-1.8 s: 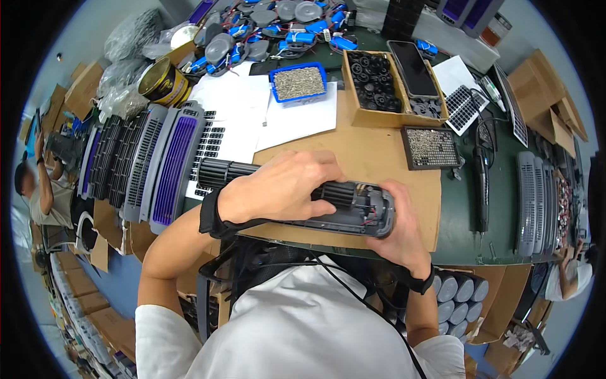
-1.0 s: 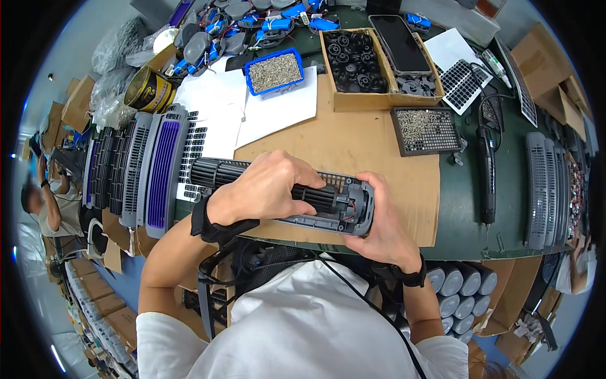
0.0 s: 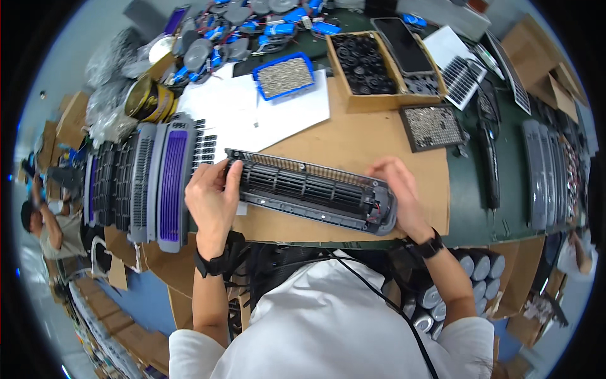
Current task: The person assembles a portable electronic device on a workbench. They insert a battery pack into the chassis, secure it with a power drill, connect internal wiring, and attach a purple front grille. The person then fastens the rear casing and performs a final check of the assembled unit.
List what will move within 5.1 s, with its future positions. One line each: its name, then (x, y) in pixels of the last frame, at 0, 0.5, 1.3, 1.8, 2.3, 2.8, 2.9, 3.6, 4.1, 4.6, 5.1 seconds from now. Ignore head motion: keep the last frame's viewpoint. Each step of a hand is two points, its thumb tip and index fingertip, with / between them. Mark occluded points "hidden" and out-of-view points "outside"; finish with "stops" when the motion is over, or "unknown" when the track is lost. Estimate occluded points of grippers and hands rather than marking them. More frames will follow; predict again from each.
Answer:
gray slotted fan housing: (308, 192) (309, 193) (310, 187) (307, 187) (290, 188) (298, 189) (298, 190) (302, 191) (304, 191) (310, 189) (322, 186)
black cylindrical fan rotor: (303, 189) (305, 190) (303, 186) (305, 188) (283, 183) (292, 186) (292, 187) (296, 188) (300, 188) (300, 188) (319, 188)
small black round bushing: hidden hidden hidden hidden (218, 176) (239, 178) (241, 179) (247, 182) (255, 180) (255, 179) (248, 178)
left hand: (237, 163)/(226, 161) (242, 155)/(231, 161) (258, 177)/(242, 162) (307, 213)/(299, 193) (221, 181)/(218, 163) (238, 187)/(238, 171) (240, 187)/(239, 172) (248, 190)/(245, 178) (253, 187)/(253, 176) (251, 181)/(251, 180) (241, 167)/(250, 174)
right hand: (386, 169)/(373, 166) (388, 170)/(374, 172) (380, 157)/(378, 162) (361, 74)/(356, 67) (297, 183)/(295, 163) (307, 198)/(315, 175) (310, 198)/(315, 174) (314, 198)/(317, 176) (316, 198)/(320, 176) (313, 200)/(316, 176) (429, 93)/(432, 86)

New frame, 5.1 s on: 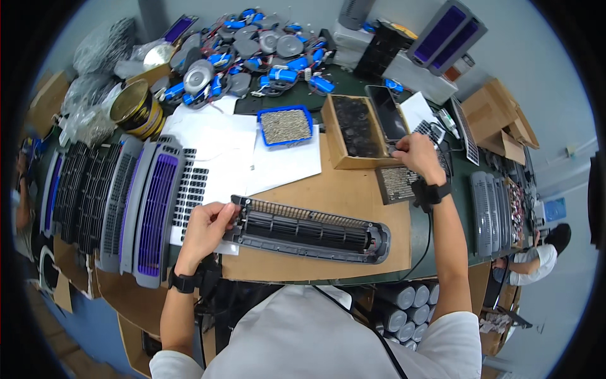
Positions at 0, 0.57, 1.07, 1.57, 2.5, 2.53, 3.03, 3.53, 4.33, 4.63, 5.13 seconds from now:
black cylindrical fan rotor: (305, 232) (309, 229) (309, 232) (302, 230) (310, 228) (308, 228) (289, 229) (291, 228) (307, 227) stops
small gray retaining bracket: hidden (399, 138) (332, 184) (329, 188) (324, 189) (315, 194) (248, 215) stops
left hand: (233, 205)/(237, 213) (241, 218)/(242, 208) (244, 225)/(244, 212) (245, 222)/(246, 213) (238, 207)/(239, 205) (237, 208)/(238, 205) (238, 224)/(239, 215) (245, 220)/(245, 213) (238, 188)/(234, 168) (268, 130)/(266, 121) (281, 128)/(279, 124)
right hand: (399, 154)/(402, 148) (399, 139)/(404, 139) (338, 186)/(338, 177) (325, 242)/(326, 223) (331, 193)/(331, 187) (324, 200)/(323, 194) (270, 242)/(262, 207) (300, 250)/(277, 198) (299, 170)/(295, 148) (296, 134)/(301, 126) (295, 132)/(297, 127)

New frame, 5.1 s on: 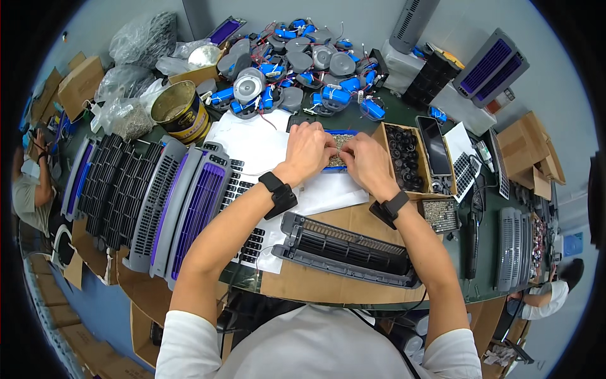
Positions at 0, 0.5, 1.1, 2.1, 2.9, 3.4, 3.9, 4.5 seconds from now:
gray slotted fan housing: (347, 250) (347, 250) (347, 250) (348, 252) (360, 254) (349, 256) (347, 259) (350, 263)
black cylindrical fan rotor: (347, 252) (347, 252) (347, 252) (350, 252) (361, 256) (350, 256) (347, 261) (349, 265)
black electric screwdriver: (472, 239) (472, 239) (472, 239) (472, 239) (497, 243) (400, 211) (379, 218) (383, 228)
left hand: (331, 150)/(330, 146) (273, 225)/(274, 223) (287, 247)/(279, 247) (307, 273)/(290, 209) (306, 242)/(297, 217) (313, 250)/(303, 220) (314, 253)/(303, 220) (317, 256)/(305, 221)
right hand: (344, 155)/(347, 151) (349, 148)/(346, 146) (315, 185)/(309, 182) (333, 217)/(319, 205) (514, 224)/(507, 210) (464, 237)/(393, 167) (417, 244)/(340, 186) (398, 262)/(332, 201)

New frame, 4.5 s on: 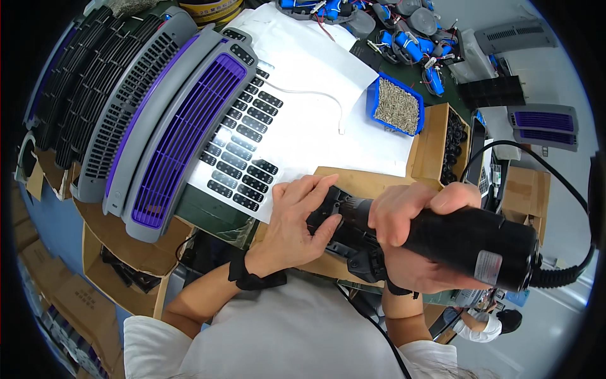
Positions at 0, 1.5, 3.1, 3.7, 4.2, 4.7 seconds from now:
gray slotted fan housing: (352, 232) (354, 222) (372, 238) (372, 234) (363, 236) (398, 277)
black cylindrical fan rotor: (354, 237) hidden (382, 243) (377, 242) (372, 242) (406, 294)
black electric screwdriver: (445, 237) (423, 291) (453, 281) stops
gray end cap with blue battery pack: outside outside outside outside outside (364, 178)
left hand: (331, 222)/(334, 176) (339, 252)/(337, 211) (323, 203)/(314, 187) outside (306, 3)/outside (376, 168)/(392, 141)
right hand: (484, 307)/(441, 202) (414, 343)/(395, 280) (419, 247)/(409, 242) (421, 244)/(432, 239) (408, 246)/(419, 243) (409, 236)/(423, 230)

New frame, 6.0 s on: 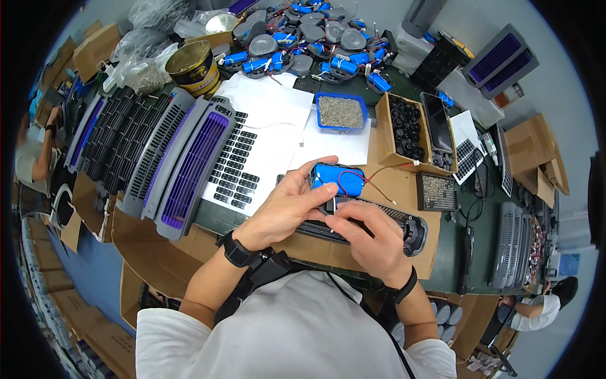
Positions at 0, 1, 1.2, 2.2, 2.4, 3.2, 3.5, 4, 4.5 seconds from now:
gray slotted fan housing: (360, 220) (360, 220) (360, 220) (333, 222) (326, 209) (330, 218) (330, 215) (339, 219) (335, 224)
black cylindrical fan rotor: (358, 223) (358, 223) (358, 223) hidden hidden (356, 228) (340, 219) (340, 216) (359, 231)
gray end cap with blue battery pack: (335, 183) (339, 196) (338, 197) (199, 161) (228, 170) (277, 187) (279, 188) (284, 192) (282, 197)
left hand: (334, 185)/(338, 162) (346, 213)/(347, 168) (340, 218)/(345, 174) (199, 168)/(189, 146) (226, 178)/(216, 155) (284, 198)/(266, 175) (284, 199)/(267, 174) (287, 205)/(281, 167) (299, 235)/(289, 166)
right hand: (339, 229)/(334, 216) (350, 218)/(355, 201) (351, 219)/(356, 206) (273, 215)/(269, 197) (270, 220)/(277, 208) (306, 227)/(313, 191) (301, 202)/(322, 186) (302, 171)/(312, 174) (303, 211)/(294, 203)

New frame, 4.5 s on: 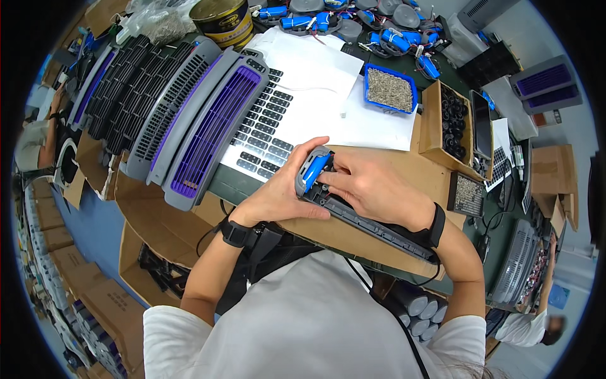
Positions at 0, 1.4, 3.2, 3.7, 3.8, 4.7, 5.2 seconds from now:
gray slotted fan housing: (374, 216) (395, 212) (368, 173) (378, 178) (378, 179) (372, 178) (363, 177)
black cylindrical fan rotor: (398, 228) (399, 206) hidden hidden hidden hidden hidden
black electric screwdriver: (484, 248) hidden (522, 261) (514, 220) (512, 217) (529, 238) (520, 226)
gray end cap with blue battery pack: (313, 171) (331, 152) (424, 207) stops
left hand: (328, 218)/(327, 139) (349, 214)/(345, 110) (397, 218)/(439, 198) (397, 226)/(437, 203) (397, 226)/(437, 203) (399, 227)/(436, 203) (402, 228)/(440, 203)
right hand: (336, 192)/(329, 182) (444, 182)/(421, 164) (541, 270)/(540, 245) (515, 198)/(524, 200) (513, 197)/(521, 198) (538, 224)/(550, 216) (512, 203)/(533, 194)

